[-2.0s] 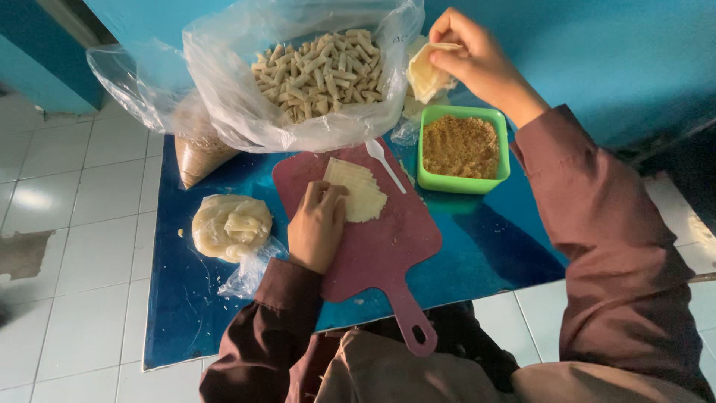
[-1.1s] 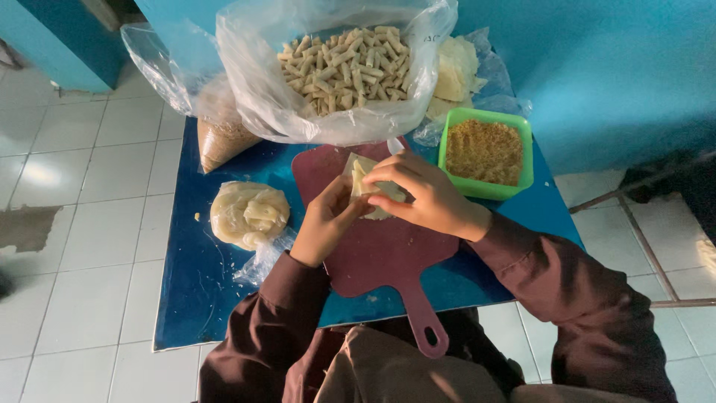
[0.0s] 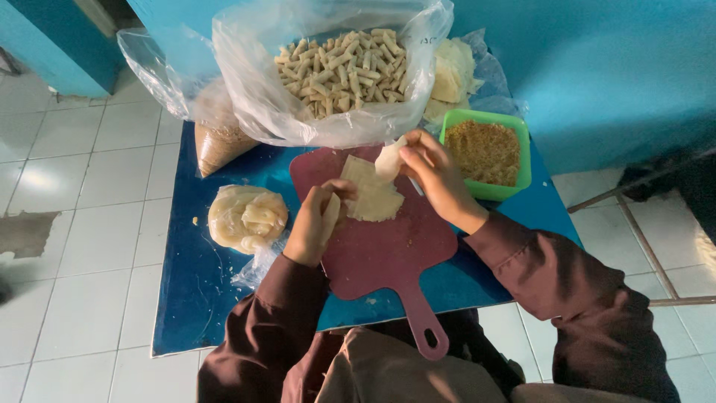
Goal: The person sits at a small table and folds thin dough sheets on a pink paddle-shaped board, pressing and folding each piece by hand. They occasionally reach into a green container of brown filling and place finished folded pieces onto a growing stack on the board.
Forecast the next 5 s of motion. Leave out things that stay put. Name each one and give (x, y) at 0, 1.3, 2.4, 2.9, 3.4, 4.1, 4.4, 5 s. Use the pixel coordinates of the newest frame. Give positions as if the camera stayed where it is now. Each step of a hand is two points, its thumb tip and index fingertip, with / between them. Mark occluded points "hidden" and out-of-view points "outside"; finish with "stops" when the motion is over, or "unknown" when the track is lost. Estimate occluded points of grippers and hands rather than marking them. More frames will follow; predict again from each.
small bunch of pale dough sheets: (331, 213) (352, 215) (370, 208) (366, 209) (362, 224) (349, 216) stops
thin pale dough sheet: (389, 160) (370, 195) (363, 181) (363, 181) (363, 181) hidden hidden hidden
thin pale dough sheet: hidden hidden hidden hidden (393, 196) (376, 213) stops
left hand: (343, 197)/(355, 190) (367, 213)/(358, 204) (358, 208)/(365, 189) (364, 216)/(365, 178) (353, 214)/(365, 203) (368, 217)/(362, 202) (367, 220)/(350, 203) (366, 215)/(354, 209)
right hand: (401, 152)/(394, 149) (389, 211)/(387, 195) (384, 206)/(387, 192) (378, 213)/(379, 205) (403, 172)/(398, 181) (387, 207)/(390, 201) (388, 215)/(391, 201) (388, 217)/(388, 204)

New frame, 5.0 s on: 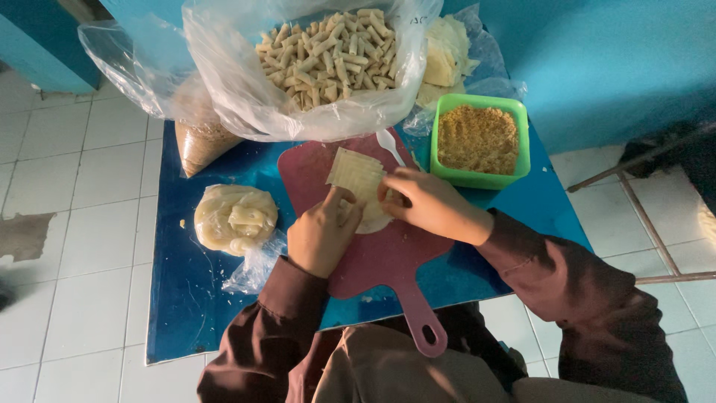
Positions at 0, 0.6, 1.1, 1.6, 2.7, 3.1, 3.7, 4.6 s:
small bunch of pale dough sheets: (346, 208) (365, 204) (370, 209) (375, 211) (374, 225) stops
left hand: (361, 207)/(348, 201) (354, 205)/(354, 170) (354, 196)/(352, 183) (363, 210)/(344, 198) (371, 210)/(364, 208) stops
right hand: (384, 208)/(384, 195) (380, 198)/(390, 199) (383, 196)/(382, 188) (388, 213)/(392, 200) (466, 64)/(453, 70) (438, 99)/(418, 66) (438, 52)/(422, 46) (449, 53)/(448, 48)

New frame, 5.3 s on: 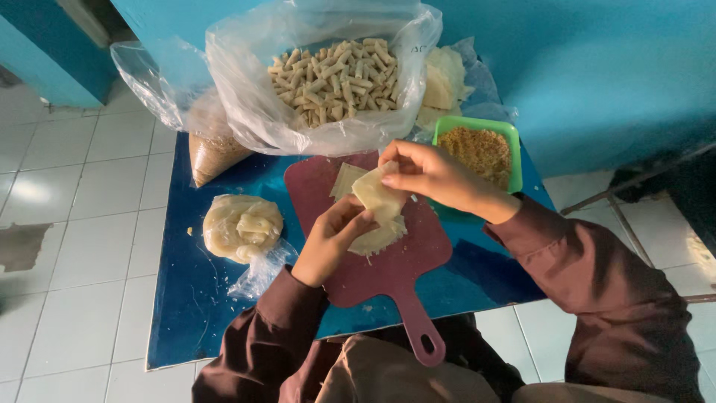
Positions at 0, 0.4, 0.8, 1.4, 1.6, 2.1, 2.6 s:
small bunch of pale dough sheets: (378, 193) (368, 199) (367, 204) (347, 200) (324, 226) (343, 257) (348, 240)
thin pale dough sheet: hidden hidden hidden (385, 178) (398, 171) (373, 219) (378, 232)
left hand: (367, 214)/(376, 208) (350, 200)/(366, 198) (357, 207)/(367, 204) (332, 207)/(328, 189) (322, 192)/(331, 197) (364, 223)/(371, 211) (371, 238)/(376, 209)
right hand: (381, 179)/(379, 175) (381, 219)/(373, 202) (380, 198)/(379, 196) (414, 155)/(399, 158) (423, 151)/(407, 154) (381, 211)/(370, 197) (390, 212)/(384, 209)

